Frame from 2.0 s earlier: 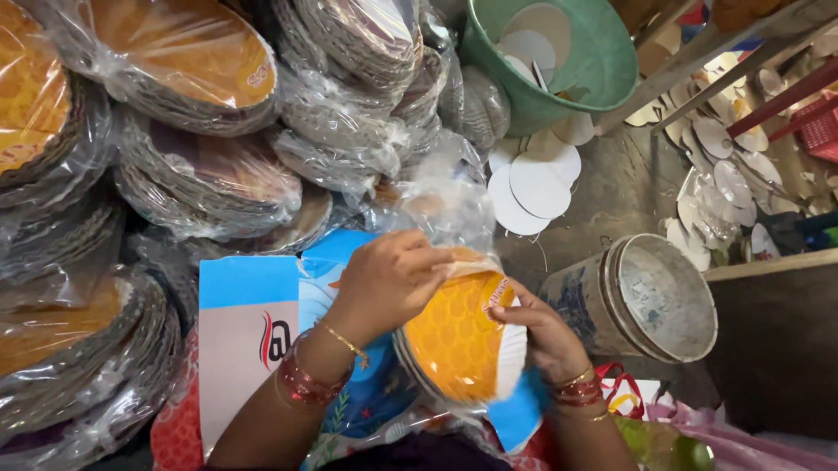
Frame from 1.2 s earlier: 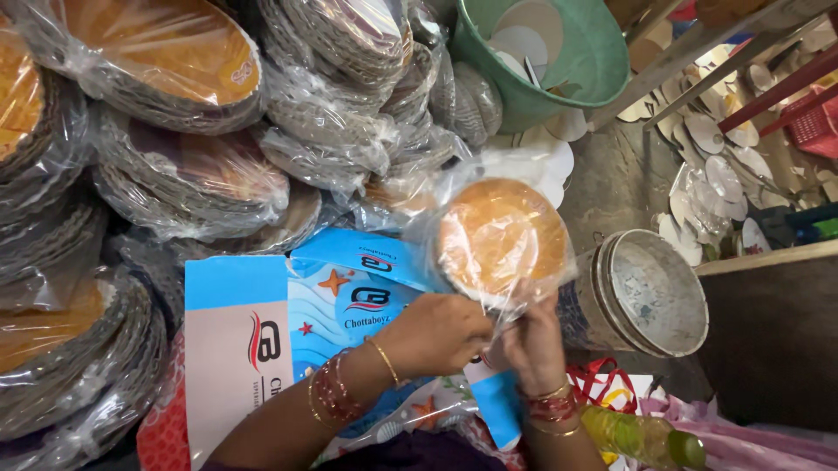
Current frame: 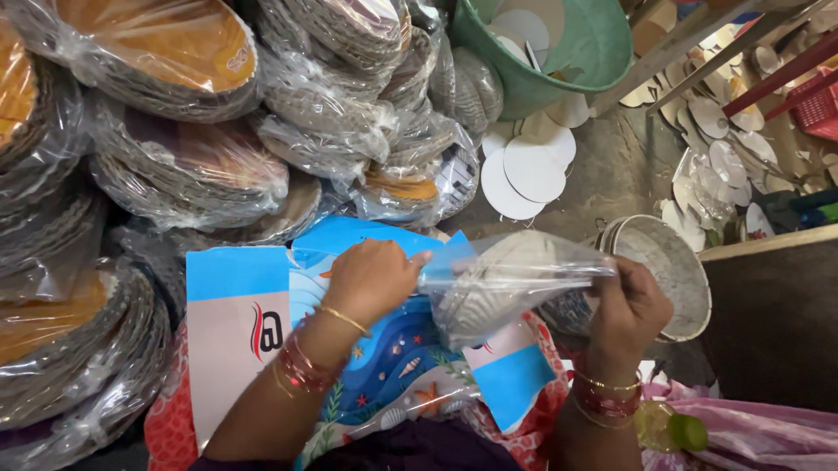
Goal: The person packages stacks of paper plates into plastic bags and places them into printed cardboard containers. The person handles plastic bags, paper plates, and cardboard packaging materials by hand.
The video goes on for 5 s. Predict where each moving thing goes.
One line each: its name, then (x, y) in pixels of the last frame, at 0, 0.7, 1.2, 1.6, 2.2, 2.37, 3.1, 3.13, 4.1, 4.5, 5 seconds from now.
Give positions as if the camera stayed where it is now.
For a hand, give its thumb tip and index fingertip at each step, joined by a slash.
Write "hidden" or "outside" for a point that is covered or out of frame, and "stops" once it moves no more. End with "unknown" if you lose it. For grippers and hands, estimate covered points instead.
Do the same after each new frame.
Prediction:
stack of orange paper plates in a clear bag: (504, 285) (465, 322) (441, 346) (492, 387) (451, 357) (444, 357) (458, 306) (458, 306) (430, 319) (417, 316) (445, 288)
left hand: (430, 263)/(402, 287) (455, 276)/(468, 294) (475, 308)/(497, 330) (470, 308)/(499, 329) (463, 279)/(464, 304) (466, 274)/(459, 300) (461, 287)/(478, 257) (463, 287)/(478, 257) (439, 263)/(439, 265) (433, 264)/(430, 264) (457, 278)/(457, 268)
right hand: (605, 264)/(598, 260) (508, 383)/(499, 363) (481, 391)/(472, 372) (508, 309)/(500, 301) (474, 254)/(463, 258) (475, 249)/(468, 251) (489, 250)/(480, 268) (488, 250)/(480, 269) (445, 290)/(452, 276) (445, 306)/(450, 279) (482, 285)/(482, 281)

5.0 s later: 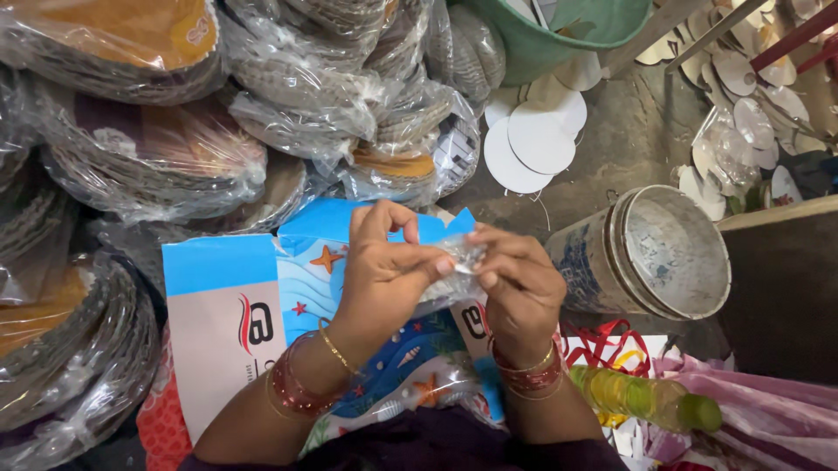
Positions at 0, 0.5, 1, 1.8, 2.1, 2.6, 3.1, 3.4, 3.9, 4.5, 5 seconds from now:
stack of orange paper plates in a clear bag: (439, 281) (399, 300) (460, 349) (378, 268) (364, 270) (372, 271) (377, 268) (380, 269) (423, 244) (206, 74) (206, 74)
left hand: (452, 270)/(451, 259) (422, 239)/(413, 235) (465, 307)/(455, 296) (375, 205)/(373, 194) (350, 204)/(341, 202) (377, 217)/(379, 209) (370, 205)/(363, 193) (362, 194)/(357, 188) (344, 165)/(340, 162) (350, 164)/(348, 160) (347, 169)/(347, 169)
right hand: (479, 277)/(480, 273) (485, 284)/(477, 281) (480, 303)/(473, 300) (373, 190)/(368, 191) (381, 233)/(378, 200) (385, 219)/(387, 207) (406, 213)/(408, 203) (398, 226)/(395, 202) (459, 212)/(452, 160) outside (542, 157)/(553, 131)

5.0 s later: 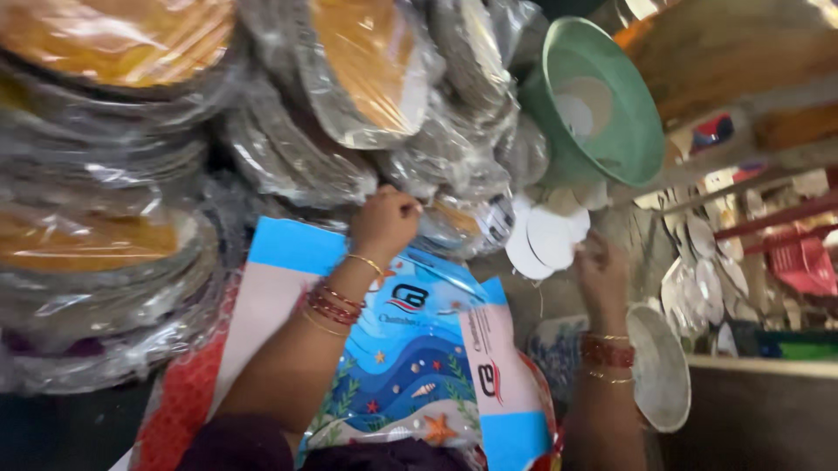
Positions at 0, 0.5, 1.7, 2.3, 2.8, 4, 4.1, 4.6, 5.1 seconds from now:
empty clear plastic bag: hidden hidden (616, 348) (646, 354) (517, 240) (461, 226) (456, 228) (464, 227) (469, 239)
left hand: (418, 210)/(415, 210) (409, 218)/(403, 215) (425, 224)/(419, 222) (417, 227)/(412, 222) (442, 226)/(454, 226) (413, 213)/(419, 202) (414, 206)/(422, 193) (463, 241)/(440, 191) (475, 253)/(451, 206)
right hand: (574, 253)/(588, 236) (617, 360)/(616, 348) (589, 367)/(595, 358) (685, 365)/(699, 372) (642, 266)/(653, 238) (475, 272)/(482, 252) (494, 270)/(505, 251) (490, 272)/(492, 267) (511, 275)/(509, 270)

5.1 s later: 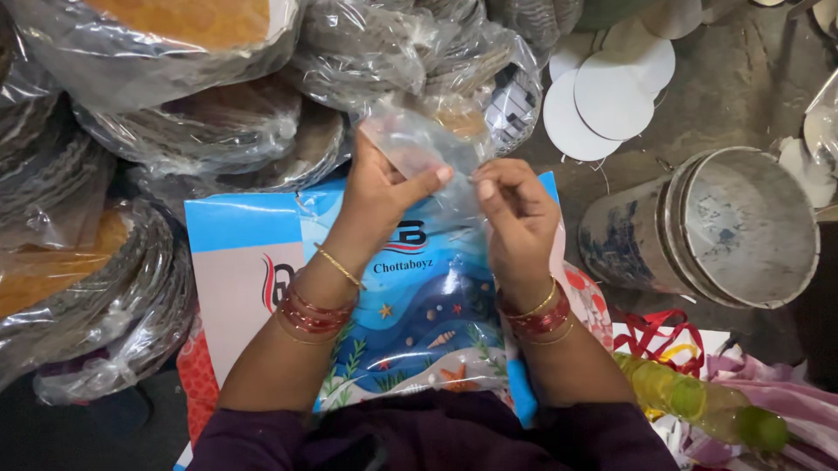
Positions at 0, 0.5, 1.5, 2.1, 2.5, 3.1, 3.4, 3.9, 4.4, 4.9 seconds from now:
empty clear plastic bag: (426, 154) (434, 154) (442, 201) (475, 171) (465, 217) (457, 223) (508, 177) (557, 205) (559, 181) (526, 190)
blue ocean-print cardboard sheet: (386, 304) (386, 304) (386, 304) (386, 304) (386, 304) (386, 304) (386, 304) (386, 304) (397, 291) (405, 285)
left hand: (441, 170)/(398, 115) (436, 165)/(411, 127) (401, 181)/(412, 165) (482, 175)/(485, 158) (517, 287)/(538, 259) (500, 294)/(501, 281) (496, 288)/(506, 275) (495, 306)/(517, 291) (393, 213)/(385, 192) (379, 214)/(362, 201)
right hand: (488, 189)/(484, 183) (501, 184)/(516, 176) (490, 253)/(482, 237) (487, 238)/(497, 234) (469, 188)/(460, 160) (444, 203)/(439, 170) (552, 190)/(536, 164) (589, 191)/(554, 143) (595, 165)/(575, 122) (519, 203)/(527, 171)

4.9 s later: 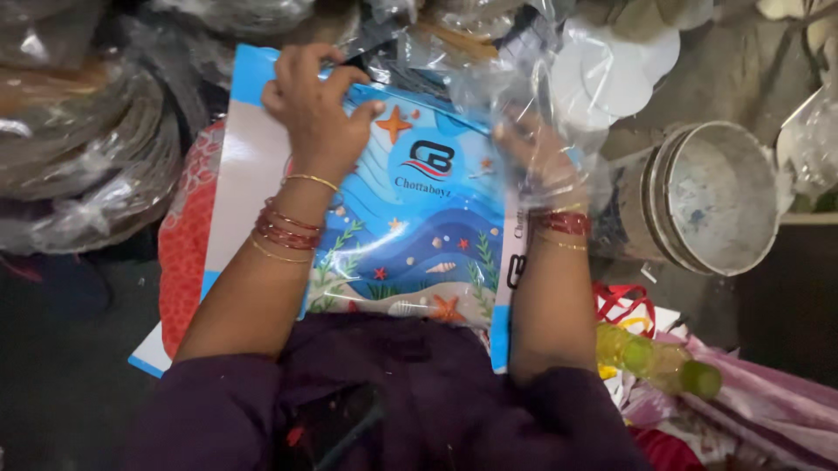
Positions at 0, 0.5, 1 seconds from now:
empty clear plastic bag: (530, 131) (604, 168) (555, 123)
blue ocean-print cardboard sheet: (393, 216) (412, 216) (415, 191)
left hand: (380, 111)/(365, 90) (385, 102)/(359, 71) (358, 183)/(349, 140)
right hand: (521, 145)/(535, 110) (564, 134)/(565, 139) (505, 129)/(521, 108)

